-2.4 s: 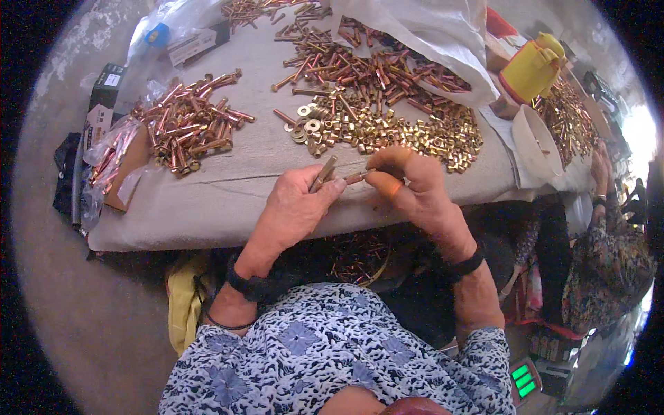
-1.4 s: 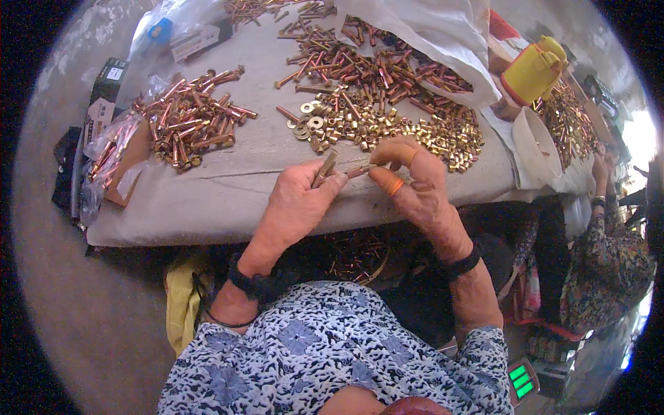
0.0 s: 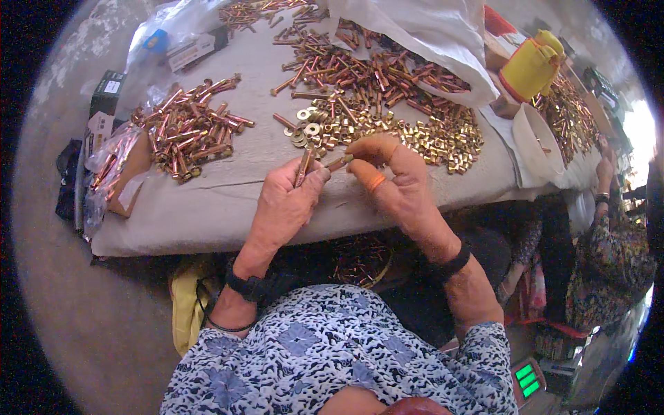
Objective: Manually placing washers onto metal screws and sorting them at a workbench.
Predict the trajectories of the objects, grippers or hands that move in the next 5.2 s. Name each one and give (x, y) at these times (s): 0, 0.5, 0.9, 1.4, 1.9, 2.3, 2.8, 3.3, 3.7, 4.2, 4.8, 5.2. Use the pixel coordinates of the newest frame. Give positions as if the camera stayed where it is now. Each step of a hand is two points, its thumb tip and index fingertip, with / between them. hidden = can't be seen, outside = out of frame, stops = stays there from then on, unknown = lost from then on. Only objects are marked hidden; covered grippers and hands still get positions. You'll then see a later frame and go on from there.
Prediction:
long metal bolt: (305, 166) (303, 167) (300, 168) (291, 158) (282, 148) (283, 149) (261, 139) (299, 159) (312, 163) (322, 165) (327, 167) (330, 168)
long metal bolt: hidden hidden hidden hidden hidden (263, 152) (242, 145) (276, 161) (288, 164) (299, 160) (304, 167) (309, 169)
left hand: (325, 171)/(322, 182) (326, 173)/(325, 182) (322, 173)/(323, 181) (154, 105)/(163, 116) (284, 161)/(289, 168) (273, 158)/(280, 163) (255, 154)/(267, 161) (286, 173)/(287, 187) (294, 178)/(294, 192) (307, 173)/(310, 186) (314, 179)/(317, 191) (320, 182)/(316, 198)
right hand: (354, 161)/(358, 158) (366, 151)/(371, 158) (363, 154)/(371, 165) (334, 148)/(330, 126) (326, 146)/(320, 136) (316, 156)/(311, 144) (309, 166)/(305, 155) (327, 153)/(331, 143) (330, 160)/(330, 150) (351, 155)/(352, 126) (417, 113)/(418, 108) (383, 131)/(385, 105)

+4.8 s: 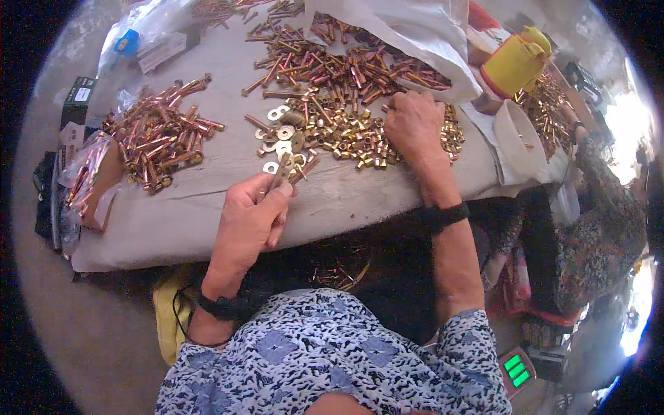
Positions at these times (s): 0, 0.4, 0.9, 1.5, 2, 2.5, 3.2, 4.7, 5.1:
long metal bolt: (303, 171) (306, 172) (316, 177) (312, 175) (316, 180) (318, 194) (300, 176) (318, 194) (316, 183)
long metal bolt: (279, 172) (284, 174) (289, 181) (289, 176) (290, 182) (300, 189) (275, 180) (294, 190) (287, 186)
left hand: (290, 185)/(294, 197) (295, 188)/(292, 205) (302, 192)/(302, 205) (298, 187)/(301, 199) (299, 191)/(297, 206) (311, 199)/(316, 199) (288, 190)/(289, 199) (307, 203)/(307, 213) (303, 198)/(301, 207)
right hand: (396, 110)/(397, 105) (362, 132)/(364, 104) (355, 146)/(354, 126) (356, 152)/(353, 124) (353, 172)/(339, 157) (331, 182)/(326, 179) (326, 159)/(326, 146) (337, 191)/(331, 176) (348, 166)/(344, 163)

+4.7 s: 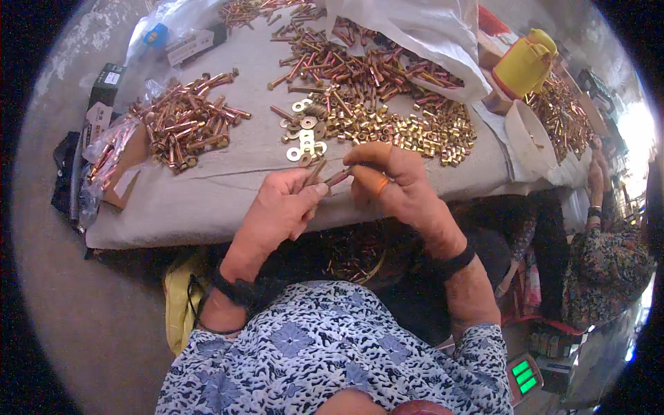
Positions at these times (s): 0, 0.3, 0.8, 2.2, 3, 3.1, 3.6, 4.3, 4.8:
long metal bolt: (313, 174) (307, 171) (311, 173) (316, 178) (315, 174) (311, 169) (309, 169) (298, 163) (290, 159)
left hand: (325, 187)/(325, 198) (322, 182)/(320, 192) (322, 186)/(322, 196) (328, 188)/(327, 196) (328, 186)/(324, 196) (323, 184)/(323, 193) (321, 184)/(319, 196) (168, 102)/(179, 102) (284, 165)/(294, 177)
right hand: (354, 175)/(349, 162) (365, 152)/(362, 152) (356, 170)/(351, 165) (358, 173)/(363, 169) (359, 164)/(363, 163) (356, 156)/(360, 156) (353, 165)/(356, 162) (332, 150)/(333, 145) (343, 159)/(346, 156)

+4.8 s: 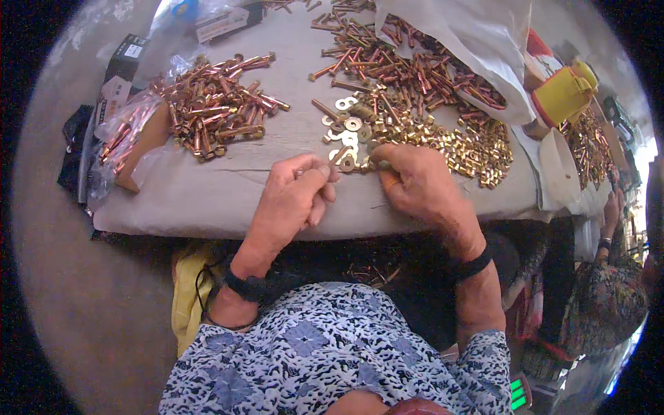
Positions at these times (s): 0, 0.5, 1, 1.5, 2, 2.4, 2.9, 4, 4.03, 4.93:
long metal bolt: (334, 162) (349, 160) (372, 171) (374, 178) (389, 172) (397, 184) (400, 187) (391, 178) (391, 179) (379, 177)
left hand: (327, 168)/(336, 182) (340, 171)/(343, 181) (357, 185)/(357, 196) (363, 188)/(363, 206) (376, 184)/(375, 201) (382, 193)/(380, 208) (385, 196)/(381, 211) (375, 188)/(371, 199) (374, 189)/(369, 198) (366, 185)/(364, 191)
right hand: (387, 168)/(390, 165) (386, 177)/(388, 171) (388, 153)/(395, 153) (392, 179)/(393, 162) (475, 134)/(480, 125) (488, 136)/(491, 136) (483, 135)/(485, 127) (438, 172)/(429, 166) (439, 172)/(430, 167) (400, 162)/(401, 156)

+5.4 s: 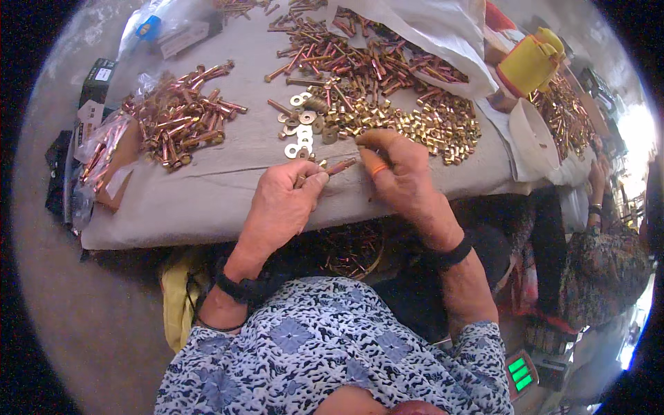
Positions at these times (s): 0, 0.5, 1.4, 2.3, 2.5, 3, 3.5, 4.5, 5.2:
long metal bolt: (338, 167) (340, 171) (344, 169) (353, 173) (348, 175) (344, 182) hidden hidden hidden
long metal bolt: hidden hidden hidden hidden hidden hidden hidden (316, 172) (313, 151)
flat brass washer: hidden hidden hidden hidden hidden hidden hidden (321, 173) (311, 156)
left hand: (323, 176)/(324, 183) (323, 180)/(321, 188) (326, 178)/(325, 183) (333, 182)/(331, 191) (333, 185)/(332, 194) (331, 188)/(332, 199) (262, 141)/(266, 140) (315, 177)/(322, 190) (307, 159)/(319, 170)
right hand: (366, 153)/(363, 140) (361, 169)/(359, 159) (365, 162)/(372, 160) (374, 174)/(374, 159) (365, 182)/(363, 164) (361, 184)/(365, 173) (339, 166)/(343, 153) (330, 170)/(324, 152) (392, 105)/(383, 89)

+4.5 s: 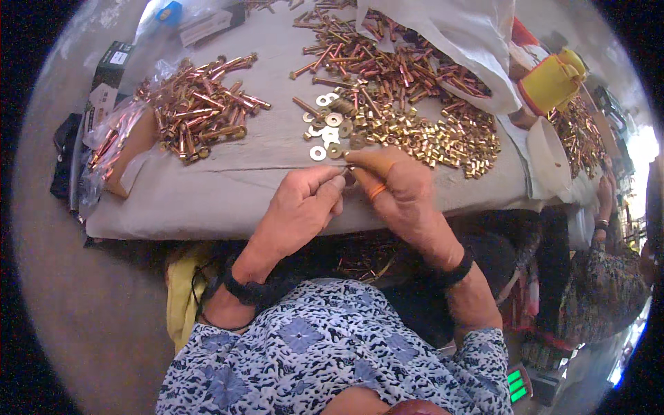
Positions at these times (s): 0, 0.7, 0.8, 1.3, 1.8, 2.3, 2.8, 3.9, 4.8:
long metal bolt: (343, 176) (342, 154) (353, 156) (354, 156) (348, 158) (355, 167) (351, 169) stops
flat brass washer: (350, 177) (340, 159) (349, 164) (347, 163) (335, 166) (344, 172) hidden hidden (323, 172)
copper-colored metal sleeve: hidden hidden hidden hidden (378, 146) (378, 161) (357, 167) stops
left hand: (343, 181)/(348, 195) (336, 163)/(346, 174) (338, 168)/(346, 178) (338, 168)/(346, 176) (332, 168)/(336, 175) (336, 175)/(335, 173) (333, 176)/(336, 180) (332, 178)/(333, 188) (336, 179)/(330, 161)
right hand: (358, 175)/(355, 156) (421, 114)/(413, 96) (428, 111)/(420, 102) (429, 106)/(429, 95) (396, 149)/(391, 138) (395, 165)/(391, 152) (371, 166)/(368, 160) (375, 174)/(368, 161) (380, 169)/(374, 158)

